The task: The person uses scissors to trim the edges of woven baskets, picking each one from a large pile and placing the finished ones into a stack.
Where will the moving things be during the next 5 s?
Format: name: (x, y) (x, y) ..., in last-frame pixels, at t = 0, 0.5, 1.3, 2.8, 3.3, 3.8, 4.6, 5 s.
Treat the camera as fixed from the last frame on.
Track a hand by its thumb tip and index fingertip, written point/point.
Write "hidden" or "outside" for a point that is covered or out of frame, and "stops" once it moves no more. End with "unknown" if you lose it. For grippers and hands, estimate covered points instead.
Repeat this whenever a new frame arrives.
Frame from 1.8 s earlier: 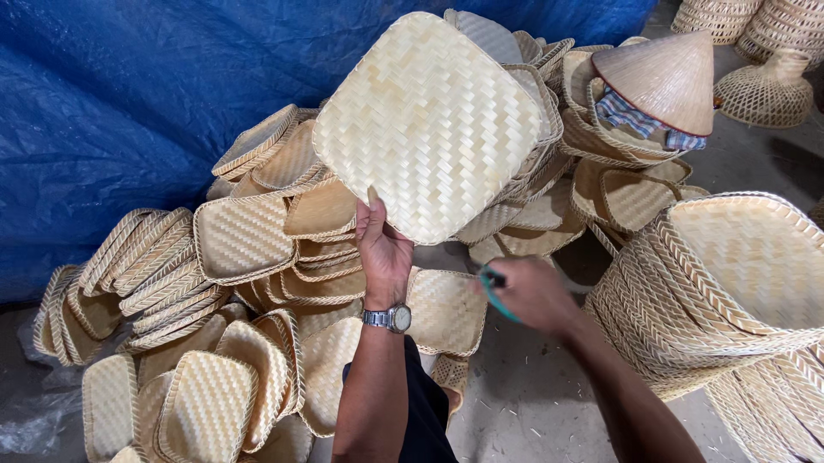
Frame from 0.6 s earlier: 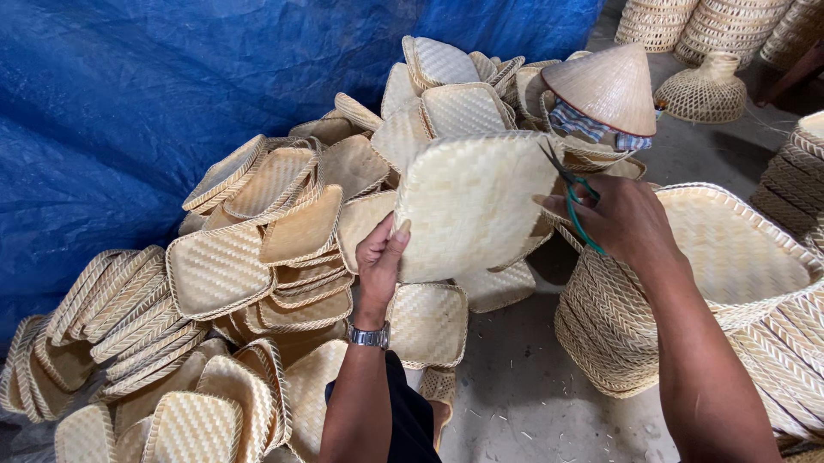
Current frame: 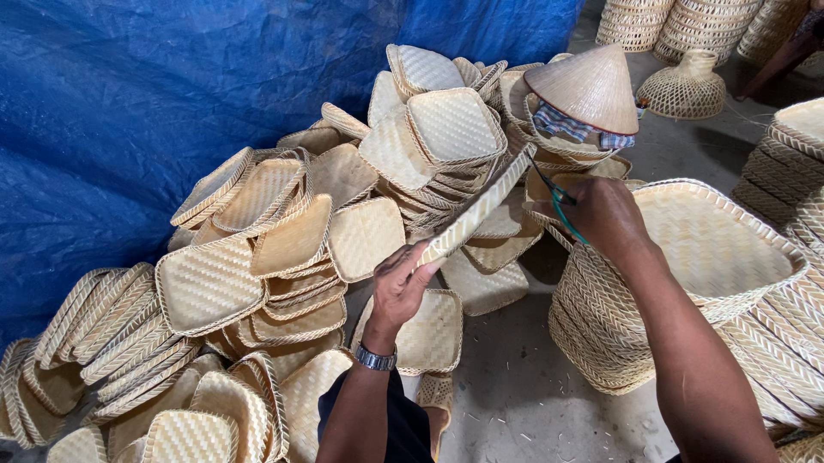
green-handled scissors: (558, 199) (582, 195) (552, 253) (514, 308) (614, 269) (685, 275) (687, 286) (690, 287)
square woven bamboo tray: (479, 206) (474, 181) (480, 178) (519, 221) (623, 188) (696, 220) (703, 227) (711, 228)
left hand: (435, 263)/(432, 240) (452, 270)/(474, 251) (437, 241)/(439, 237) (470, 254)/(466, 258) (489, 261)/(494, 251) (489, 264)/(493, 253) (487, 264)/(490, 251) (458, 248)/(462, 234)
right hand: (542, 205)/(573, 213) (556, 199)/(559, 212) (539, 233)/(539, 247) (522, 317)/(529, 300) (637, 278)/(632, 264) (700, 284)/(700, 272) (699, 305)/(710, 292) (692, 306)/(704, 291)

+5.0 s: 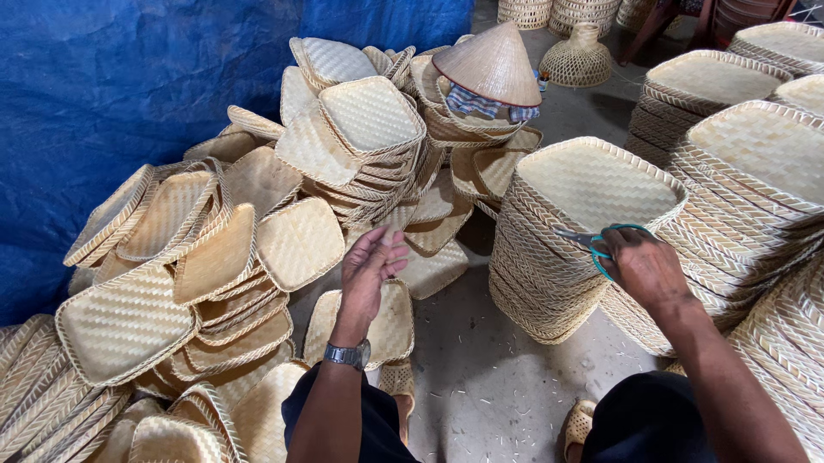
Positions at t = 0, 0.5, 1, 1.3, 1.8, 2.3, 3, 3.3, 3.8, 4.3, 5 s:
green-handled scissors: (596, 242) (585, 278) (536, 334) (536, 342) (533, 336) (540, 342) (531, 344) (530, 342) (539, 343) (536, 343) (566, 287)
square woven bamboo tray: (322, 325) (322, 325) (322, 325) (322, 325) (322, 325) (322, 325) (322, 304) (301, 302) (290, 284) (329, 183) (368, 161)
square woven bamboo tray: (379, 323) (379, 323) (379, 323) (379, 323) (379, 323) (379, 323) (372, 301) (355, 321) (316, 340) (292, 339) (292, 339)
left hand: (386, 241)/(390, 226) (304, 235)/(311, 223) (343, 365)/(340, 373) (381, 361)/(366, 346) (357, 326)/(342, 344) (365, 342)/(337, 353) (343, 318)/(338, 328) (325, 323)/(313, 323) (269, 306)/(259, 297) (264, 215)/(255, 198) (303, 223)/(300, 209)
right hand: (600, 258)/(607, 243) (584, 291)/(584, 276) (545, 347)/(539, 326) (548, 354)/(541, 335) (544, 347)/(546, 335) (558, 355)/(555, 341) (547, 356)/(546, 342) (546, 355)/(549, 343) (553, 356)/(549, 343) (538, 356)/(541, 342) (543, 280)/(544, 273)

